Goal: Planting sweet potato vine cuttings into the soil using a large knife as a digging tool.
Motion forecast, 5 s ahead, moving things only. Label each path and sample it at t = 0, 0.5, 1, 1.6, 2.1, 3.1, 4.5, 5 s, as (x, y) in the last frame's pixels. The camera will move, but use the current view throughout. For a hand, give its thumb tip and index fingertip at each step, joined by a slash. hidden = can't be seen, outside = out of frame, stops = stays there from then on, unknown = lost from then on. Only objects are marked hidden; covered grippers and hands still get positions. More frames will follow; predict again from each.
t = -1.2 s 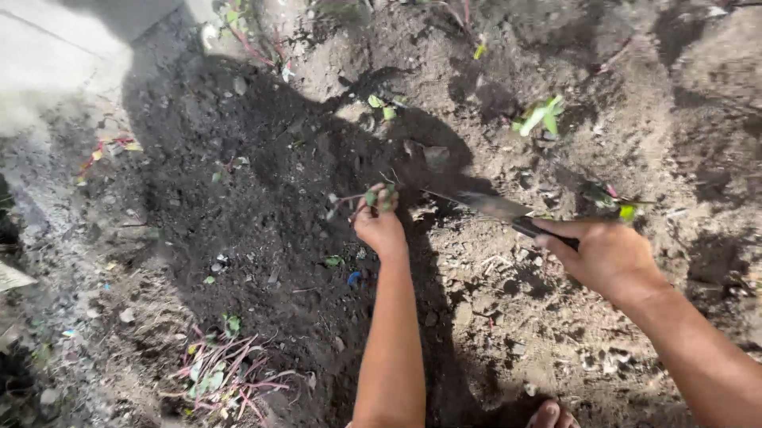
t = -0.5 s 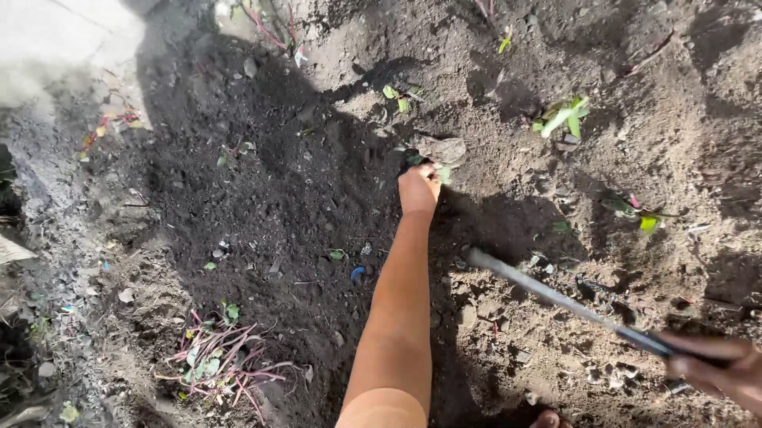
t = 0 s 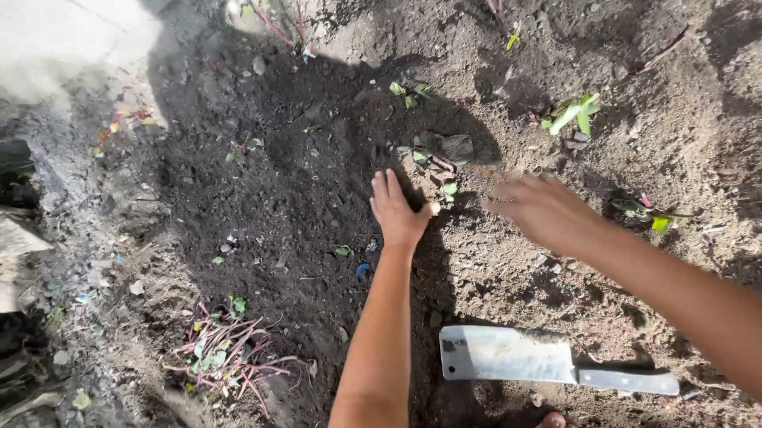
cleaver with black handle: (550, 359) (550, 359) (550, 359) (550, 359) (580, 383) (249, 347) (409, 353) (287, 385)
left hand: (426, 207)/(390, 170) (459, 211)/(425, 151) (469, 226)/(432, 172) (463, 262)/(411, 218) (348, 289)/(348, 237) (339, 354)/(338, 304) (286, 343)/(286, 331) (198, 339)/(204, 314)
right hand: (519, 219)/(490, 212) (518, 173)/(504, 158) (487, 237)/(495, 190) (619, 383)/(616, 335) outside/(660, 380) (360, 357)/(364, 316) (509, 408)/(519, 384) (354, 365)/(350, 332)

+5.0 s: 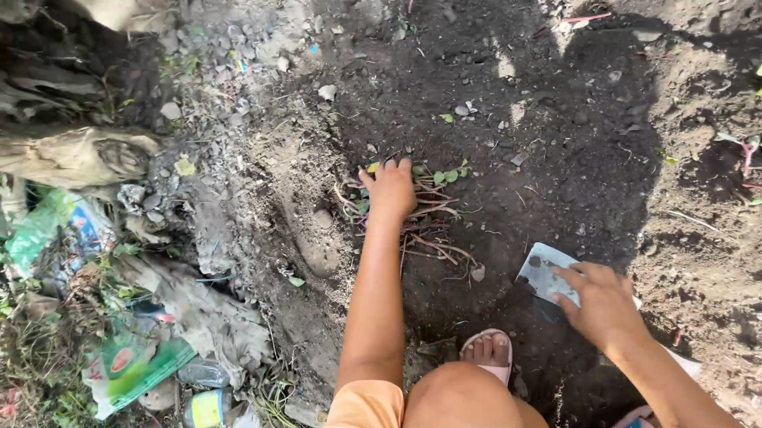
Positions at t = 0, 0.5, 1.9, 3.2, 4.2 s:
cleaver with black handle: (571, 285) (610, 312) stops
small bunch of purple-stemmed vine cuttings: hidden (417, 207) (572, 244) (627, 225) (625, 188)
left hand: (398, 187)/(407, 168) (416, 197)/(416, 196) (478, 171)/(458, 159) (595, 223)/(613, 216) (604, 237)/(596, 223)
right hand: (555, 298)/(554, 267) (527, 287)/(522, 257) (596, 271)/(591, 262) (603, 242)/(600, 236) (600, 231)/(591, 229)

